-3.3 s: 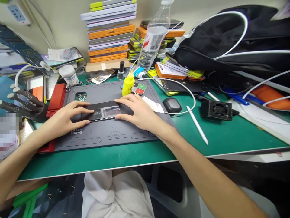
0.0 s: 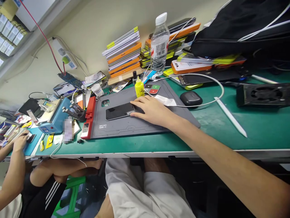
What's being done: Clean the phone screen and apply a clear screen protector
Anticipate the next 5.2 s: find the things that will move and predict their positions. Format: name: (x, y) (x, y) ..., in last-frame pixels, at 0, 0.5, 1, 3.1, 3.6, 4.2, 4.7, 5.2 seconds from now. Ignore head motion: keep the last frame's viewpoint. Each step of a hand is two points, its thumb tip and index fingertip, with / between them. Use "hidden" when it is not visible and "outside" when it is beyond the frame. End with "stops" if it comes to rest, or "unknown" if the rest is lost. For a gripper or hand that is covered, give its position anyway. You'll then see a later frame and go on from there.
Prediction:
smartphone with lit purple call screen: hidden hidden (78, 187) hidden hidden (55, 154) (58, 108) hidden
right hand: (129, 113)/(127, 104) (129, 112)/(127, 104) (130, 113)/(128, 104) (134, 114)/(133, 105) (132, 113)/(129, 104) stops

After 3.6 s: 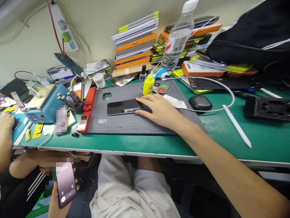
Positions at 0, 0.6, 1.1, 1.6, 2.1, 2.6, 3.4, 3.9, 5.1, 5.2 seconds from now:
smartphone with lit purple call screen: hidden (42, 145) (49, 93) hidden hidden hidden (61, 85) hidden hidden hidden
small white cleaning wipe: (175, 102) (175, 102) (175, 102) (175, 102) (175, 102) (175, 102) (175, 102) (175, 102) (152, 99) (142, 103)
right hand: (135, 110)/(131, 100) (134, 111)/(132, 102) (132, 110)/(131, 102) (132, 111)/(131, 102) (131, 109)/(130, 99) (132, 109)/(130, 99) (133, 108)/(131, 99) (133, 109)/(132, 99) (155, 95)/(143, 96) (146, 97)/(135, 100)

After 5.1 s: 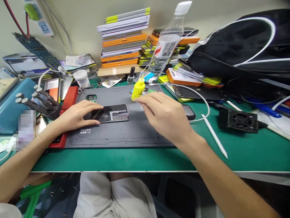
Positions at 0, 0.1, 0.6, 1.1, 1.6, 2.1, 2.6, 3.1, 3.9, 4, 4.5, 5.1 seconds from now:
small white cleaning wipe: (141, 107) (131, 110) (133, 110) (136, 111) (138, 111) (136, 106) (138, 108) (141, 110) (143, 109) stops
left hand: (99, 123)/(103, 108) (99, 124)/(104, 111) (100, 124)/(103, 113) (98, 120)/(104, 112) (100, 124)/(103, 113) (100, 122)/(109, 112) stops
right hand: (145, 102)/(132, 102) (135, 104)/(123, 106) (118, 109)/(114, 106) (119, 118)/(116, 109) (130, 118)/(122, 108) (138, 105)/(123, 107) (129, 105)/(121, 106) (128, 108)/(122, 107) (130, 109)/(122, 107) (130, 109)/(122, 107) (128, 112)/(122, 107) (127, 117)/(121, 108)

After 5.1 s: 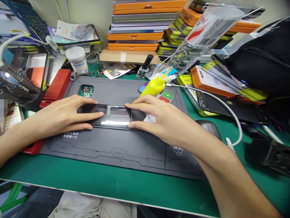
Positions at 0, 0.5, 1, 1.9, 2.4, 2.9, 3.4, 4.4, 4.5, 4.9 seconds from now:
small white cleaning wipe: (150, 119) (149, 118) (149, 119) (146, 118) (147, 118) (142, 120) (141, 121) (145, 122) stops
left hand: (89, 125)/(104, 114) (90, 127)/(105, 112) (90, 130)/(105, 102) (90, 127)/(102, 103) (90, 126)/(102, 104) (90, 126)/(101, 103) (88, 127)/(101, 103) (85, 123)/(101, 116) stops
right hand: (126, 122)/(121, 108) (125, 123)/(122, 109) (124, 123)/(122, 108) (124, 121)/(120, 108) (123, 123)/(121, 108) (120, 123)/(121, 108) (119, 124)/(120, 107) (121, 126)/(119, 108) stops

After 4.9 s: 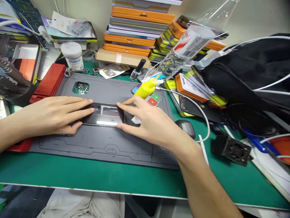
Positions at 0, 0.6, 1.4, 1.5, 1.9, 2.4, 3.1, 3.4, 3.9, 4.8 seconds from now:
small white cleaning wipe: (136, 120) (134, 120) (135, 121) (136, 121) (137, 121) (137, 121) (138, 111) (133, 112) (122, 117) (81, 114)
left hand: (78, 122)/(97, 115) (78, 125)/(96, 114) (78, 123)/(99, 113) (79, 122)/(98, 114) (81, 122)/(95, 114) (89, 126)/(94, 102) (87, 125)/(94, 101) (88, 123)/(93, 100) (86, 114)/(93, 89) (72, 94)/(85, 92)
right hand: (116, 123)/(114, 107) (116, 122)/(114, 106) (115, 123)/(115, 106) (115, 123)/(115, 106) (116, 123)/(115, 107) (117, 123)/(115, 108) (137, 114)/(116, 106) (131, 106)/(118, 102) (125, 116)/(121, 122) (87, 111)/(85, 119)

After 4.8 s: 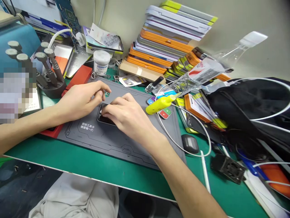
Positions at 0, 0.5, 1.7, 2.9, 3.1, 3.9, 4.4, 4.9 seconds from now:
small white cleaning wipe: (101, 112) (140, 125) (132, 121) (139, 121) (130, 117) (140, 132) (142, 135) (141, 137)
right hand: (108, 110)/(104, 117) (141, 121)/(135, 125) (138, 120)/(124, 117) (143, 120)/(133, 116) (134, 115)/(123, 114) (146, 135)/(133, 130) (148, 136)/(138, 131) (146, 141)/(135, 133)

